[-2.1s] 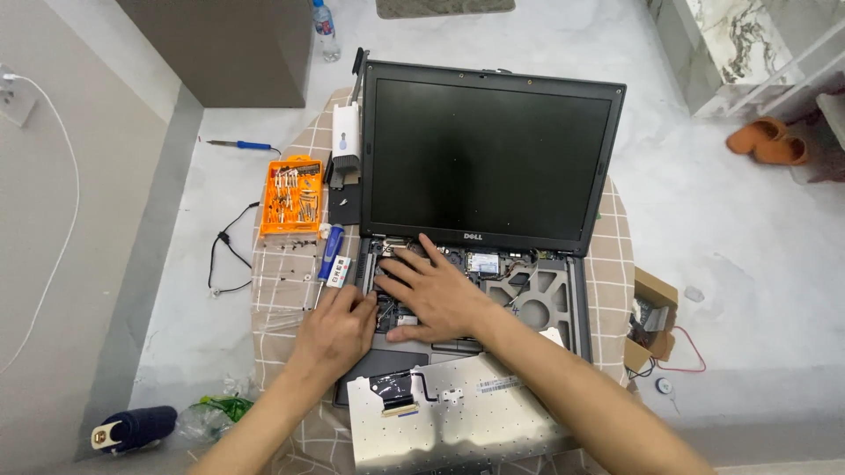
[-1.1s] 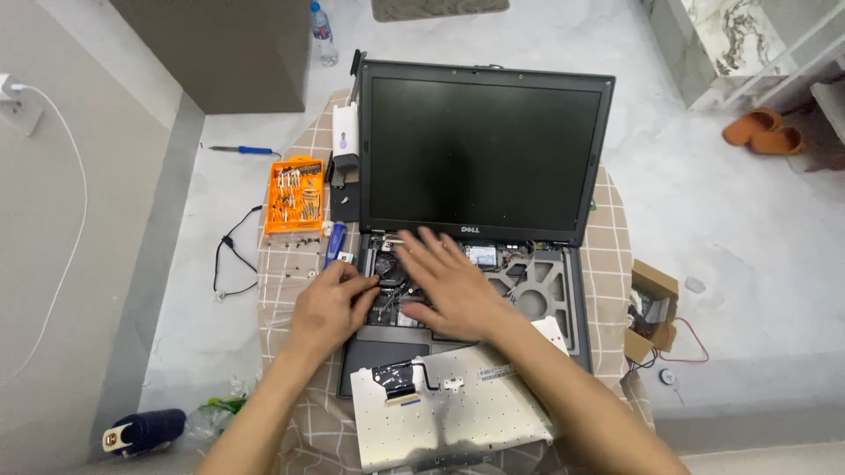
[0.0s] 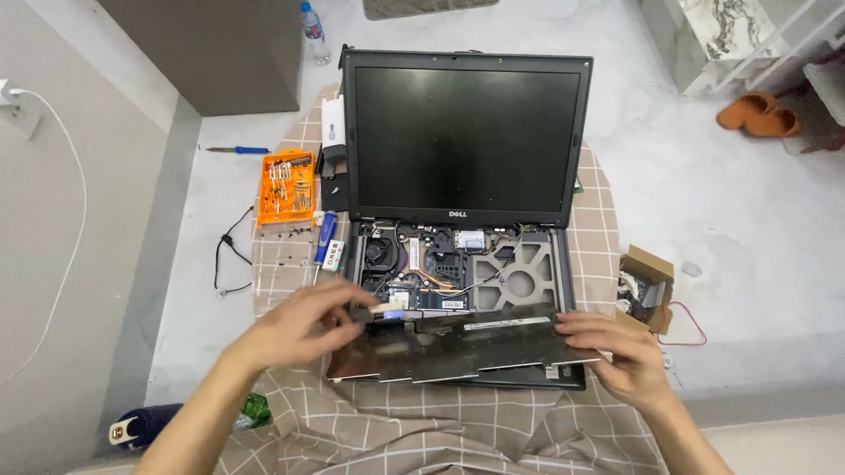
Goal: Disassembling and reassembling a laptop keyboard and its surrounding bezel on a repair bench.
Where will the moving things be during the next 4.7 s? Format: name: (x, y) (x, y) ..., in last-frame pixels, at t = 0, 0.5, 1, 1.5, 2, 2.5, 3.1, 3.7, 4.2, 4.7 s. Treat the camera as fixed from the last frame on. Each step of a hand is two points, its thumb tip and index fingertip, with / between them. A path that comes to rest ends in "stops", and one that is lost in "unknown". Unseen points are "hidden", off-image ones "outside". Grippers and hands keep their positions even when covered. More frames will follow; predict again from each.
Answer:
laptop keyboard with silver metal back: (459, 346) (460, 356) (472, 346) (497, 346) (457, 341) (454, 333) (459, 339) stops
left hand: (356, 329)/(375, 305) (384, 353)/(396, 323) (383, 308)/(389, 302) (392, 340)/(390, 332) (394, 279)/(398, 272) (395, 284)/(397, 282) (388, 281)/(391, 284) (391, 284)/(391, 280) (390, 286)/(388, 278) (392, 286)/(385, 272)
right hand: (582, 357)/(568, 346) (570, 377)/(567, 363) (576, 370)/(584, 352) (600, 393)/(631, 326) (544, 407)/(553, 369) (459, 313)/(466, 312) (411, 282)/(413, 281) stops

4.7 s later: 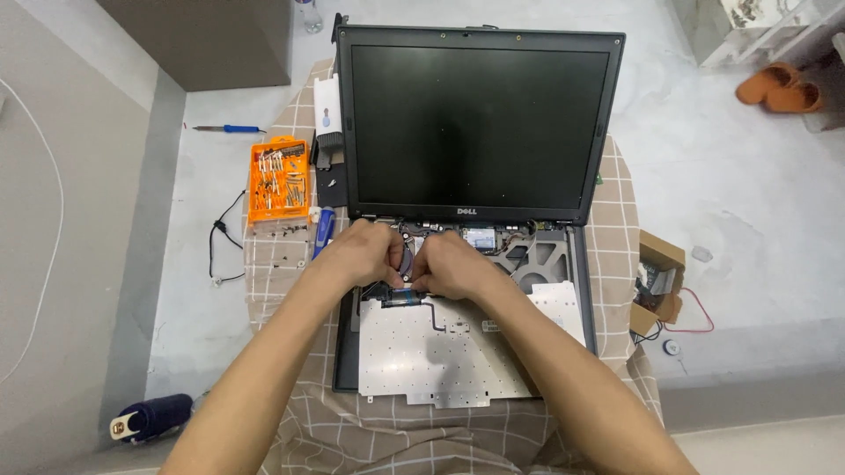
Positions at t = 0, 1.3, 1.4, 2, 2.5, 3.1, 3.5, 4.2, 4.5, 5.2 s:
laptop keyboard with silver metal back: (470, 344) (474, 352) (475, 357) (467, 368) (463, 368) (463, 369) (462, 370) (461, 373) (458, 378) (465, 307)
left hand: (396, 288)/(388, 273) (390, 301)/(395, 298) (389, 306)/(394, 303) (398, 283)/(401, 282) (397, 284)/(397, 287) (396, 287)/(393, 291) (389, 281)/(390, 284) (383, 278)/(385, 267) (395, 296)/(389, 274) (369, 307)/(369, 289)
right hand: (421, 287)/(418, 285) (423, 319)/(414, 293) (427, 326)/(417, 299) (425, 291)/(418, 283) (425, 289)/(420, 286) (423, 286)/(418, 285) (424, 286)/(419, 285) (422, 288)/(425, 274) (445, 325)/(456, 292) (569, 309)/(557, 293)

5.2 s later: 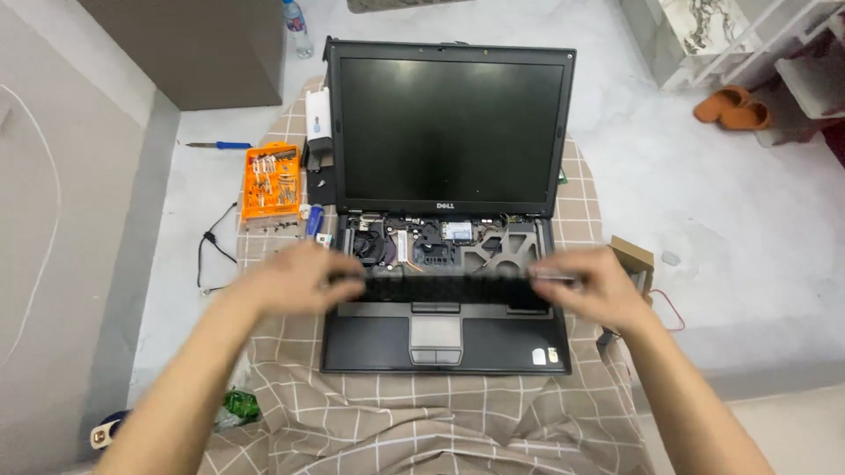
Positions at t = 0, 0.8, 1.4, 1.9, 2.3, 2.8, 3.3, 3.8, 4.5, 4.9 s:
laptop keyboard with silver metal back: (446, 288) (453, 258) (447, 259) (448, 260) (448, 260) (447, 267) (443, 264) stops
left hand: (356, 287)/(357, 274) (459, 256)/(498, 212) (460, 255)/(498, 215) (459, 280)/(487, 212) (478, 280)/(485, 211) (470, 279)/(457, 221) (419, 291)/(396, 231) (427, 277)/(414, 222) (388, 231)/(393, 203) (341, 196)/(335, 156)
right hand: (541, 287)/(531, 274) (488, 374)/(481, 367) (481, 381)/(486, 373) (481, 379)/(484, 364) (482, 375)/(483, 344) (474, 286)/(494, 229) (478, 283)/(502, 230) (443, 270)/(456, 223) (417, 268)/(415, 221) (517, 206)/(527, 184)

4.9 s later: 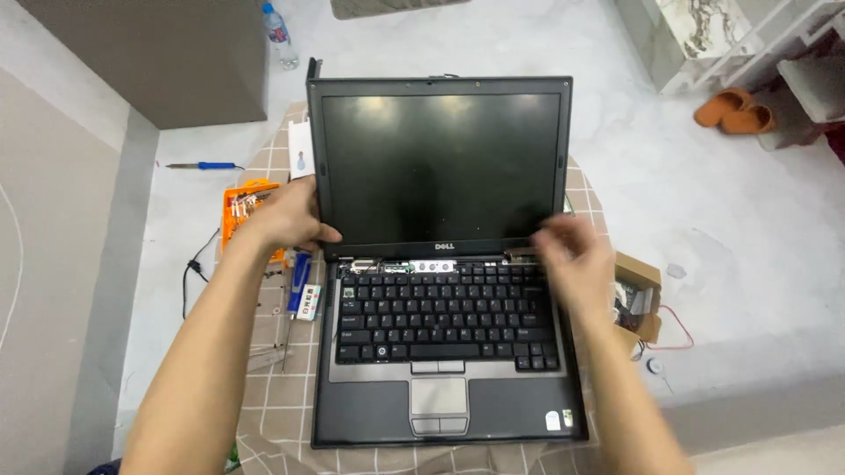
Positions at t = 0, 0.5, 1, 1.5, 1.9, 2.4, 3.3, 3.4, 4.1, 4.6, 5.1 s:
left hand: (336, 246)/(328, 200) (334, 240)/(328, 200) (337, 250)/(308, 232) (331, 258)/(317, 244) (332, 263)/(322, 244) (331, 260)/(322, 246) (322, 288)/(321, 272) (321, 315)/(325, 302) (324, 337)/(329, 330) (329, 303)/(338, 291) (340, 296)/(339, 293)
right hand: (527, 251)/(537, 226) (549, 250)/(551, 233) (545, 253)/(558, 243) (552, 256)/(562, 248) (553, 254)/(562, 249) (555, 261)/(561, 255) (347, 333)/(344, 282) (345, 316)/(348, 273) (350, 278)/(344, 265) (350, 279)/(344, 274) (347, 286)/(347, 277)

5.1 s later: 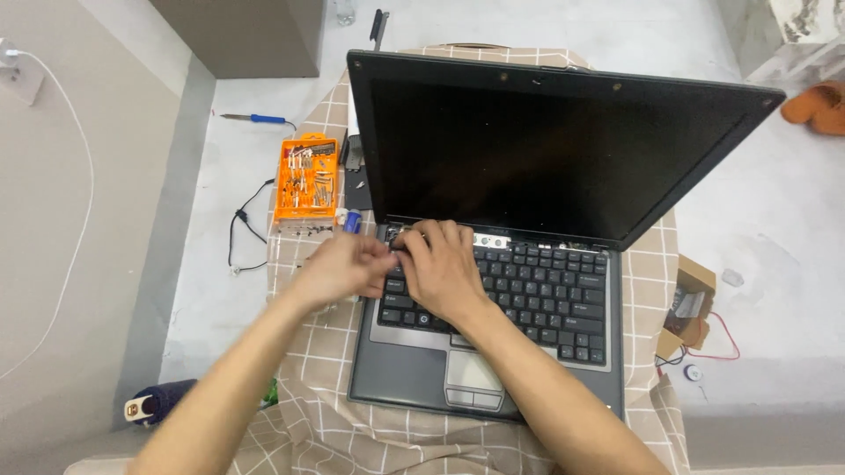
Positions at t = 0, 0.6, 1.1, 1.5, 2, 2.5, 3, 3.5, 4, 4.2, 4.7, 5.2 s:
long grey keyboard bezel strip: (378, 40) (378, 40) (378, 40) (378, 40) (378, 40) (378, 40) (378, 40) (378, 40) (378, 40) (378, 40) (381, 41) outside
left hand: (391, 263)/(388, 260) (396, 309)/(400, 288) (447, 328)/(430, 257) (447, 327)/(427, 259) (447, 301)/(436, 255) (455, 290)/(441, 247) (443, 288)/(434, 249) (440, 280)/(418, 239) (326, 190)/(333, 174) (345, 57)/(345, 65) (383, 36)/(383, 46) outside
right hand: (399, 254)/(400, 245) (416, 289)/(407, 260) (431, 329)/(424, 281) (485, 326)/(495, 272) (486, 321)/(493, 264) (451, 302)/(466, 248) (449, 306)/(463, 244) (448, 304)/(468, 245) (443, 307)/(465, 246) (442, 308)/(467, 251) (431, 306)/(460, 253) (432, 300)/(461, 244)

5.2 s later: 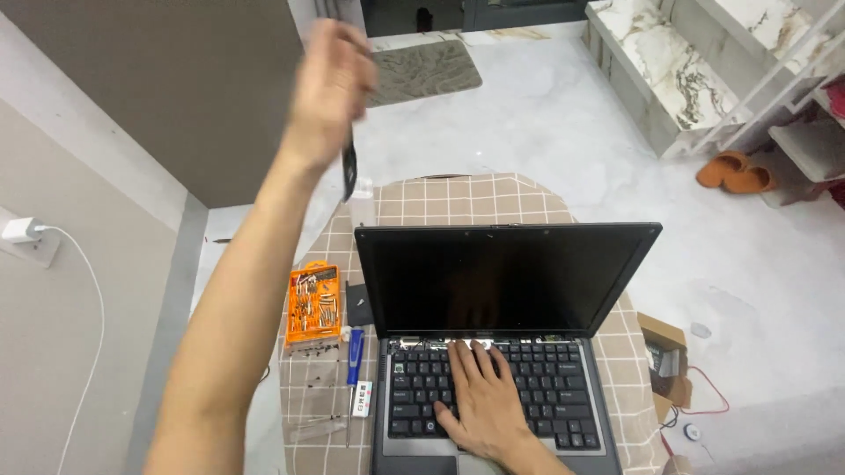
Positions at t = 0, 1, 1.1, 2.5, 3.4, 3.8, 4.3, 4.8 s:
long grey keyboard bezel strip: (349, 132) (444, 190) (443, 182) (499, 336) (486, 342) stops
left hand: (346, 46)/(365, 46) (478, 205)/(439, 209) (475, 197)/(438, 202) (517, 361)/(520, 303) (394, 344)/(397, 335) (399, 356)/(394, 337) (414, 348)/(409, 332) (397, 346)/(395, 337)
right hand: (438, 404)/(456, 345) (431, 408)/(460, 346) (431, 408)/(460, 346) (595, 345)/(596, 324) (564, 339)/(570, 324) (559, 338)/(564, 325) (507, 364)/(499, 349) (455, 410)/(450, 356)

